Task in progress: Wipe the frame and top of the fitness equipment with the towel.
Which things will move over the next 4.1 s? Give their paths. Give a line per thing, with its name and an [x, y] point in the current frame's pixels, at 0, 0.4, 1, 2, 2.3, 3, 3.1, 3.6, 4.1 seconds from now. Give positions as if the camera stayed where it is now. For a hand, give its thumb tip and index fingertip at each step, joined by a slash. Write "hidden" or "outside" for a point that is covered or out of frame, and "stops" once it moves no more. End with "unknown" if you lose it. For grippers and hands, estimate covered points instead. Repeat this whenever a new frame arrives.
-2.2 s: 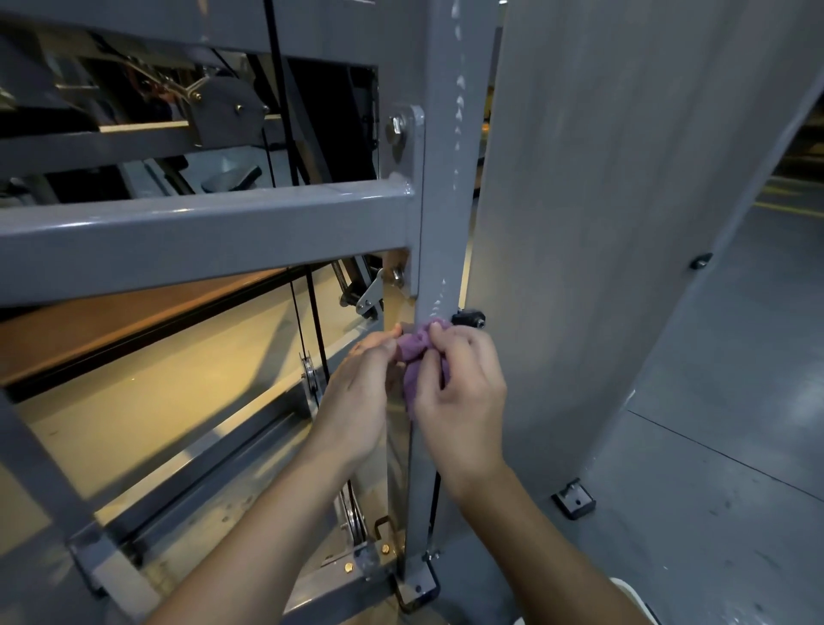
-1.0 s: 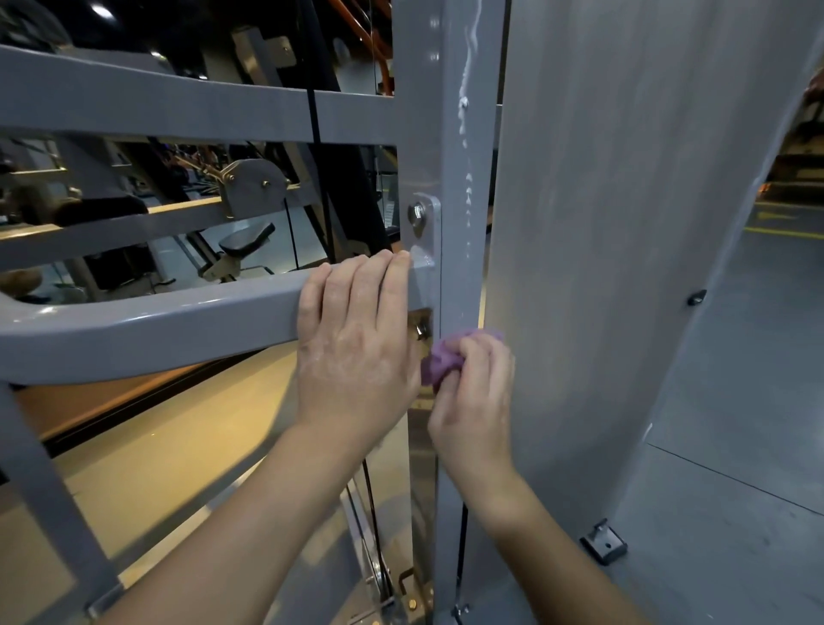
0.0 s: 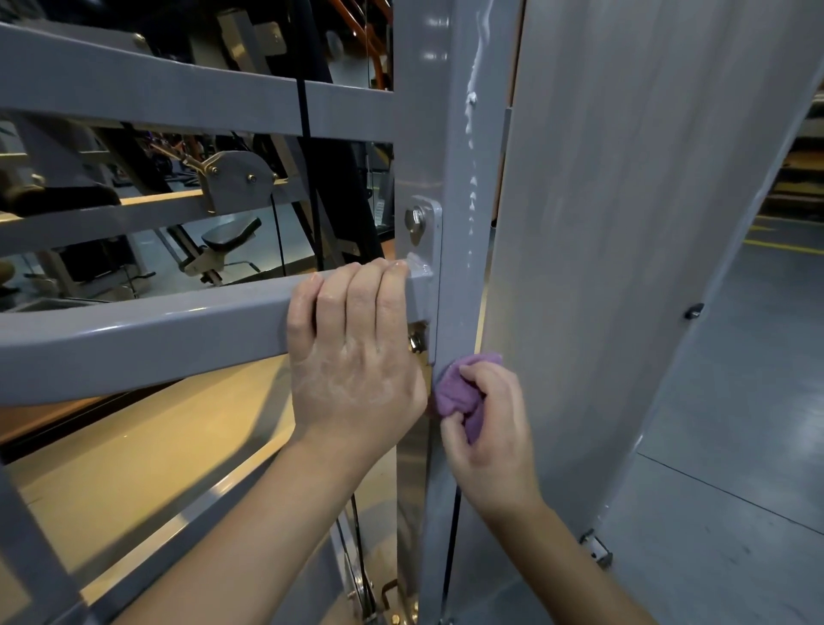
purple towel: [461, 389] [448, 398] [449, 405] [463, 238] [457, 306] [469, 209] [465, 278] [470, 212] [474, 228]
left hand: [387, 330]/[381, 256] [384, 317]/[380, 254] [380, 320]/[378, 254] [389, 331]/[381, 256] [389, 338]/[381, 263] [410, 281]/[377, 293] [412, 280]/[377, 295] [419, 280]/[381, 295] [423, 276]/[383, 292]
right hand: [460, 403]/[459, 374] [452, 421]/[440, 422] [445, 424]/[439, 425] [478, 256]/[461, 262] [471, 321]/[455, 326] [491, 240]/[470, 233] [477, 294]/[463, 297] [485, 232]/[472, 241] [487, 228]/[481, 202]

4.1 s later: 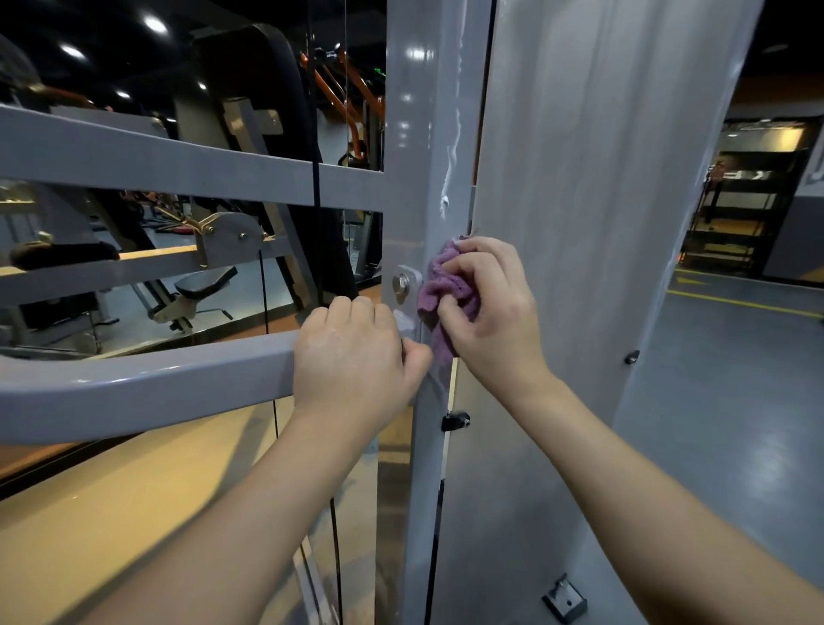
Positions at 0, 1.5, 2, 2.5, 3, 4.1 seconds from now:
purple towel: [447, 291] [450, 210] [443, 290] [447, 349] [438, 382] [462, 319]
left hand: [407, 329]/[373, 342] [414, 329]/[372, 337] [415, 332]/[374, 335] [415, 333]/[373, 338] [409, 329]/[376, 344] [398, 338]/[376, 314]
right hand: [457, 291]/[452, 272] [475, 215]/[452, 194] [459, 290]/[441, 272] [452, 347]/[441, 337] [454, 389]/[431, 370] [480, 317]/[448, 322]

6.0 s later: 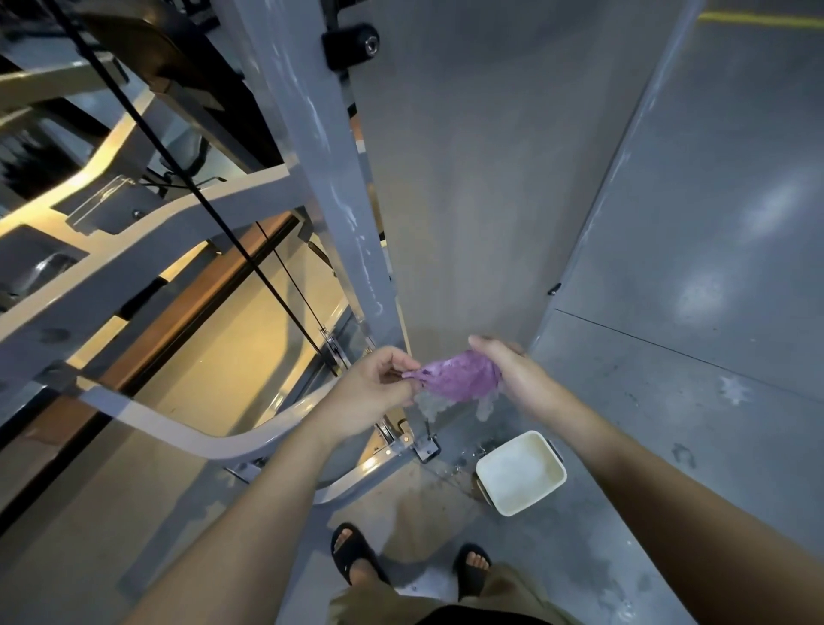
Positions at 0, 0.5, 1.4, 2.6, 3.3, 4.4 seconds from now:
purple towel: [460, 376] [474, 372] [511, 388] [509, 385] [492, 379] [495, 396]
left hand: [422, 385]/[419, 371] [440, 357]/[440, 385] [492, 373]/[498, 379] [459, 372]/[480, 349] [489, 379]/[486, 358] [490, 376]/[489, 368]
right hand: [465, 340]/[461, 353] [482, 363]/[487, 354] [523, 384]/[522, 380] [538, 340]/[531, 337] [508, 392]/[510, 359] [518, 346]/[526, 343]

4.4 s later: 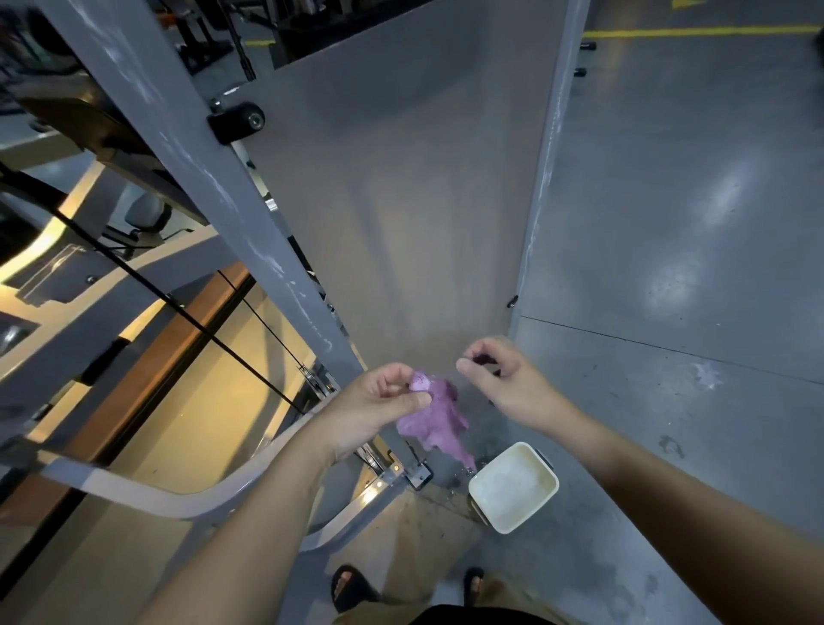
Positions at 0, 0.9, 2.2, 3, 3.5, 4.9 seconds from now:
purple towel: [438, 417] [380, 439] [315, 345] [296, 332] [253, 283] [230, 249]
left hand: [430, 399]/[430, 391] [354, 420]/[351, 429] [268, 360]/[263, 291] [230, 301]/[212, 224] [220, 309]/[218, 229] [181, 257]/[163, 165]
right hand: [458, 365]/[464, 362] [401, 432]/[407, 424] [319, 340]/[316, 346] [303, 320]/[292, 319] [277, 274]/[260, 273] [245, 231]/[246, 223]

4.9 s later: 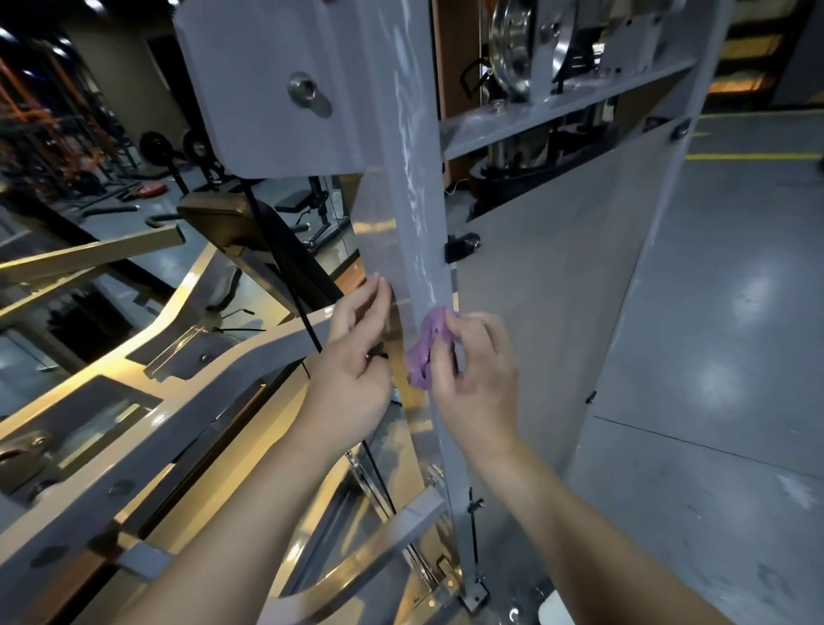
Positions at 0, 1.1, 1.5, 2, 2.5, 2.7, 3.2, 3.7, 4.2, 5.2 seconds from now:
purple towel: [429, 345] [443, 339] [438, 326] [437, 317] [427, 346] [414, 272] [421, 286] [418, 217] [414, 149] [419, 243]
left hand: [376, 350]/[390, 276] [381, 354]/[391, 279] [382, 356]/[393, 278] [381, 358]/[394, 277] [370, 363]/[392, 282] [370, 363]/[397, 284] [377, 351]/[388, 274] [297, 161]/[259, 113] outside outside/[222, 15]
right hand: [447, 331]/[443, 324] [455, 332]/[451, 318] [455, 309]/[454, 301] [456, 306]/[454, 295] [437, 339]/[423, 332] [437, 274]/[429, 249] [444, 278]/[436, 254] [440, 203]/[426, 195] [452, 143]/[436, 128] [403, 251]/[396, 256]

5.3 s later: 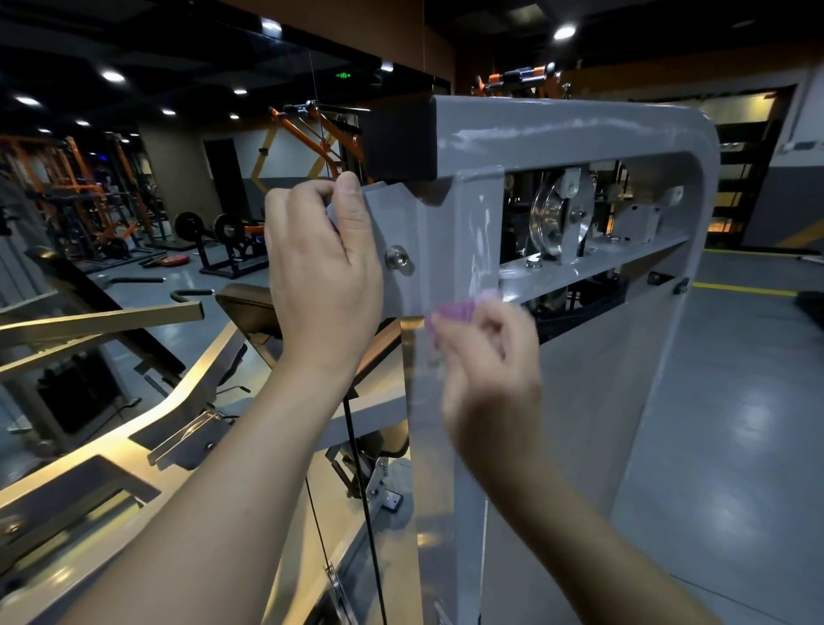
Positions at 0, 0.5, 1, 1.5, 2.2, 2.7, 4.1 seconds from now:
purple towel: [457, 320] [470, 305] [479, 311] [493, 207] [484, 219] [477, 261] [488, 209]
left hand: [339, 180]/[343, 203] [342, 182]/[344, 204] [342, 181]/[344, 204] [342, 181]/[345, 204] [339, 183]/[342, 203] [334, 183]/[338, 209] [418, 271]/[308, 225]
right hand: [456, 321]/[449, 317] [492, 299]/[468, 316] [505, 303]/[479, 324] [512, 208]/[494, 219] [503, 217]/[487, 227] [502, 253]/[479, 265] [507, 216]/[489, 199]

